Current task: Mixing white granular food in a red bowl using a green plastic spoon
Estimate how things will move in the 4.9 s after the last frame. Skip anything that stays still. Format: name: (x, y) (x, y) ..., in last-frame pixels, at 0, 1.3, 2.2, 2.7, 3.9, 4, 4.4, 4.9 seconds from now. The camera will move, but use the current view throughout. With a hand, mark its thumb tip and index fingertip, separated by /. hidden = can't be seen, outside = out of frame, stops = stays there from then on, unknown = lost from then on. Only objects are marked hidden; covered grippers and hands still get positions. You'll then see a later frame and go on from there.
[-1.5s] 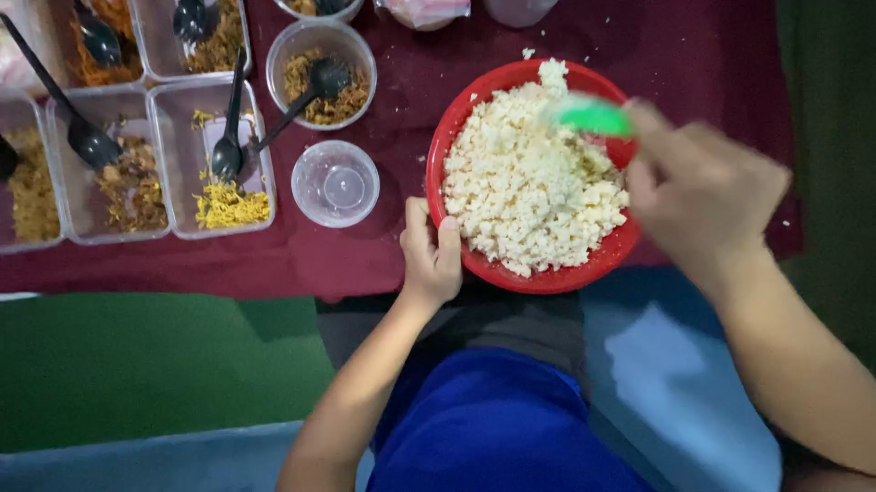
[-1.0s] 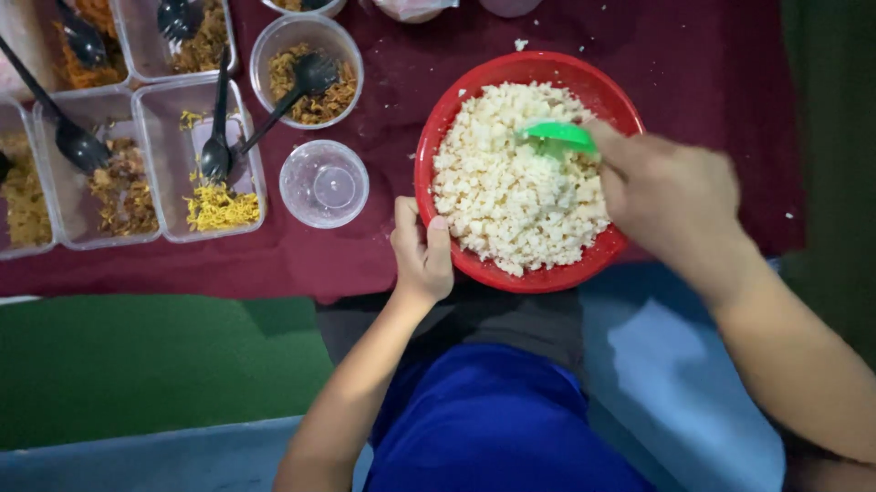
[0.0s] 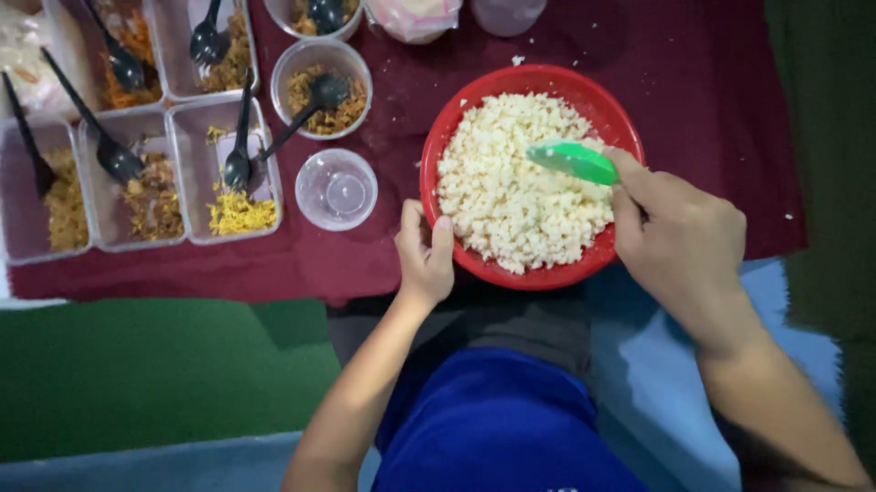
green plastic rice spoon: (575, 161) (519, 87) (534, 151) (530, 150) (511, 115) (495, 136) (532, 126) (524, 139)
left hand: (442, 219)/(438, 225) (428, 186)/(417, 145) (434, 196)/(415, 156) stops
right hand: (628, 187)/(609, 149) (570, 111)/(544, 78) (582, 177)/(567, 137) (579, 185)/(570, 139) (554, 150)/(546, 135) (546, 156)/(522, 134) (574, 156)/(572, 143) (563, 167)/(554, 149)

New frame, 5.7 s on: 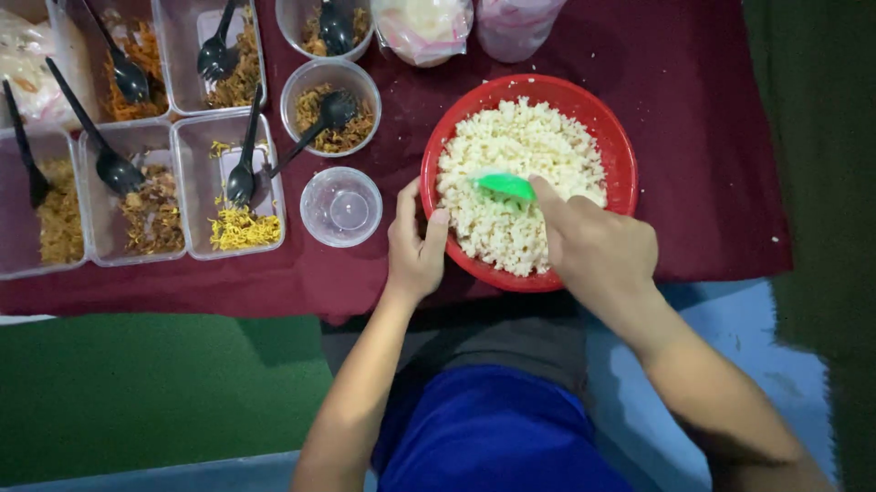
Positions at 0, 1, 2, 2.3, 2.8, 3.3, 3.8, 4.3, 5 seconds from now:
green plastic rice spoon: (506, 186) (564, 186) (526, 231) (532, 214) (550, 199) (547, 195) (523, 205) (521, 200) (528, 185)
right hand: (558, 213)/(531, 193) (605, 221)/(593, 181) (581, 258)/(553, 224) (584, 245)/(563, 206) (599, 231)/(582, 198) (594, 229)/(577, 187) (572, 235)/(547, 205) (581, 233)/(551, 192) (586, 209)/(555, 177)

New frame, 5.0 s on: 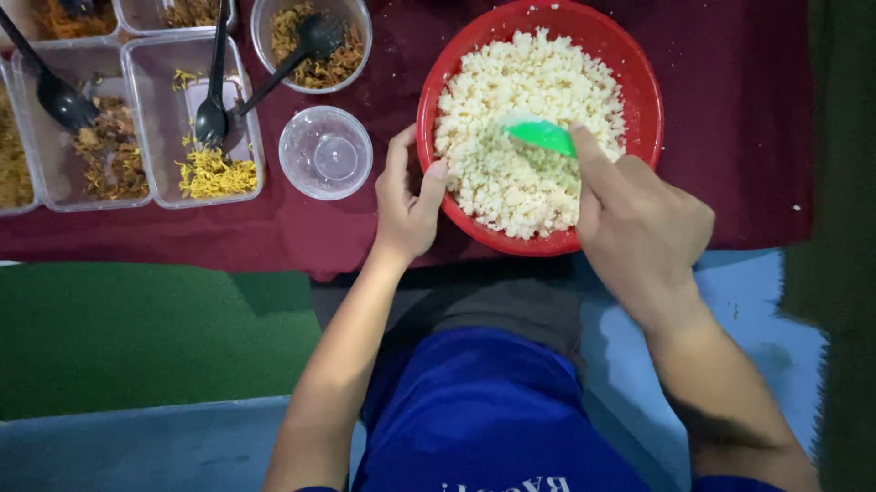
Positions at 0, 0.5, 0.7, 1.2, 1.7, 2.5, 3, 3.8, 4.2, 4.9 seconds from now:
green plastic rice spoon: (542, 135) (556, 137) (627, 71) (596, 58) (558, 113) (550, 60) (515, 56) (593, 54) (573, 69) (583, 86)
left hand: (436, 164)/(425, 127) (437, 160)/(425, 122) (437, 158)/(427, 122) (428, 156)/(427, 118) (429, 159)/(427, 124) (425, 158)/(428, 166) (426, 163)/(422, 175) (430, 157)/(423, 166) (428, 152)/(430, 153) (424, 154)/(428, 157)
right hand: (606, 167)/(575, 127) (602, 166)/(593, 127) (659, 122)/(664, 82) (626, 122)/(624, 78) (605, 145)/(597, 119) (601, 84)/(578, 48) (571, 74)/(540, 35) (636, 91)/(634, 57) (603, 80)/(587, 85) (636, 105)/(626, 69)

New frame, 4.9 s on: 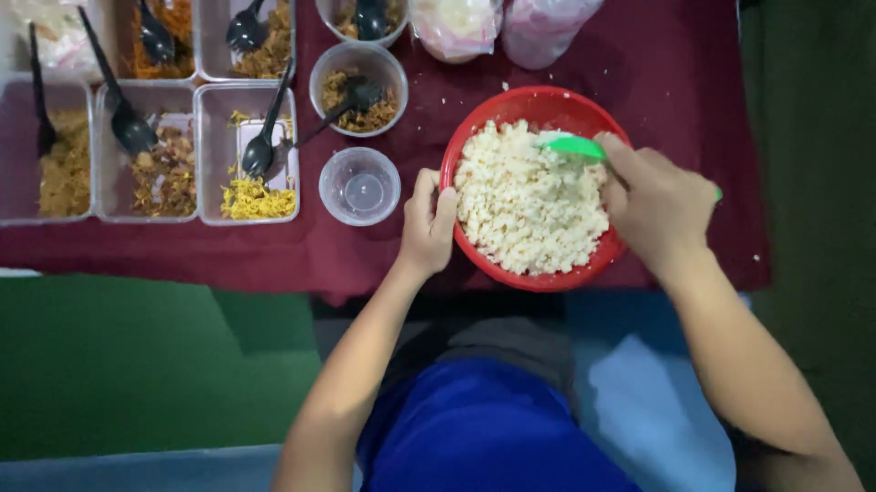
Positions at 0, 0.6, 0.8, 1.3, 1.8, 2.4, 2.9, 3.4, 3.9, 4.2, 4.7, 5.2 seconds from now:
green plastic rice spoon: (575, 148) (566, 129) (549, 138) (560, 150) (601, 165) (628, 187) (576, 233) (607, 188) (536, 194) (560, 162) (536, 203) (608, 173)
right hand: (616, 164)/(607, 136) (604, 149)/(610, 141) (580, 141)/(580, 147) (593, 153)/(581, 140) (649, 179)/(638, 154) (678, 203)/(663, 173) (635, 256)/(606, 224) (651, 203)/(636, 181) (595, 219)/(565, 184) (607, 190)/(591, 168) (577, 218)/(566, 189) (639, 219)/(641, 177)

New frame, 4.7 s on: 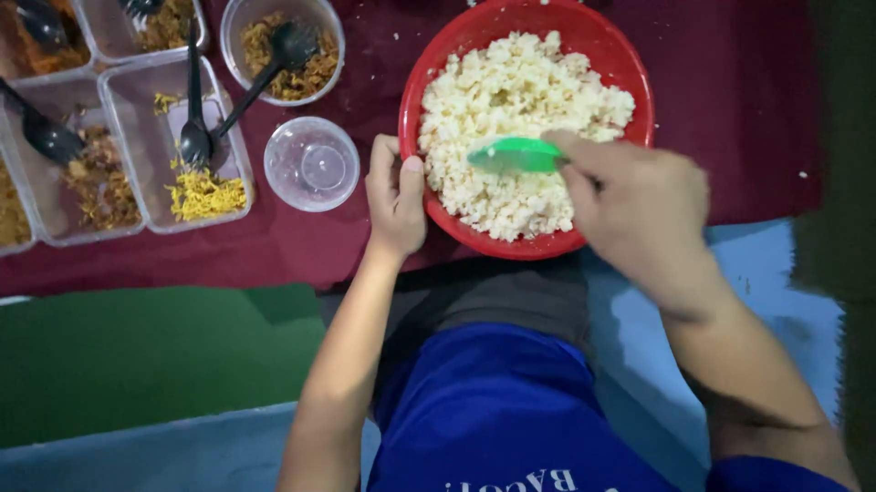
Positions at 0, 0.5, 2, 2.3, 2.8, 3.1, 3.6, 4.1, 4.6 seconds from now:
green plastic rice spoon: (517, 154) (610, 97) (538, 120) (551, 119) (556, 125) (556, 125) (492, 101) (519, 97) (527, 184)
right hand: (570, 167)/(554, 132) (652, 154)/(653, 97) (588, 160)/(573, 108) (605, 156)/(584, 113) (607, 157)/(587, 112) (608, 146)/(585, 106) (562, 129)/(525, 83) (578, 125)/(553, 84) (577, 202)/(565, 177)

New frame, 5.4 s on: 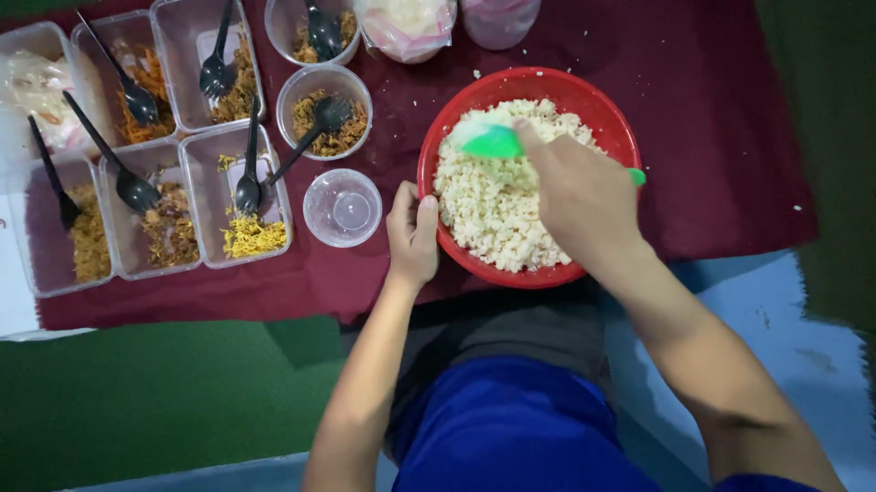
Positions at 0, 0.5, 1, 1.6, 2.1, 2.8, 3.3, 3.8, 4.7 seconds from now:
green plastic rice spoon: (490, 141) (540, 181) (562, 168) (571, 176) (572, 171) (543, 173) (533, 177) (546, 192) (557, 192)
black plastic spork: (316, 130) (316, 130) (316, 130) (319, 121) (308, 120) (524, 216) (522, 212) (515, 165) (523, 195)
left hand: (426, 197)/(430, 208) (424, 195)/(425, 211) (422, 212)/(406, 221) (293, 146)/(273, 128) (259, 160)/(273, 144) (487, 242)/(511, 220) (478, 237)/(528, 206) (473, 203)/(504, 162) (483, 228)/(521, 195)
right hand: (553, 167)/(517, 127) (614, 172)/(558, 165) (608, 184)/(608, 160) (610, 223)/(614, 177) (611, 210)/(616, 248) (577, 231)/(561, 249) (569, 233)/(568, 269) (569, 234)/(569, 275) (574, 233)/(567, 260)

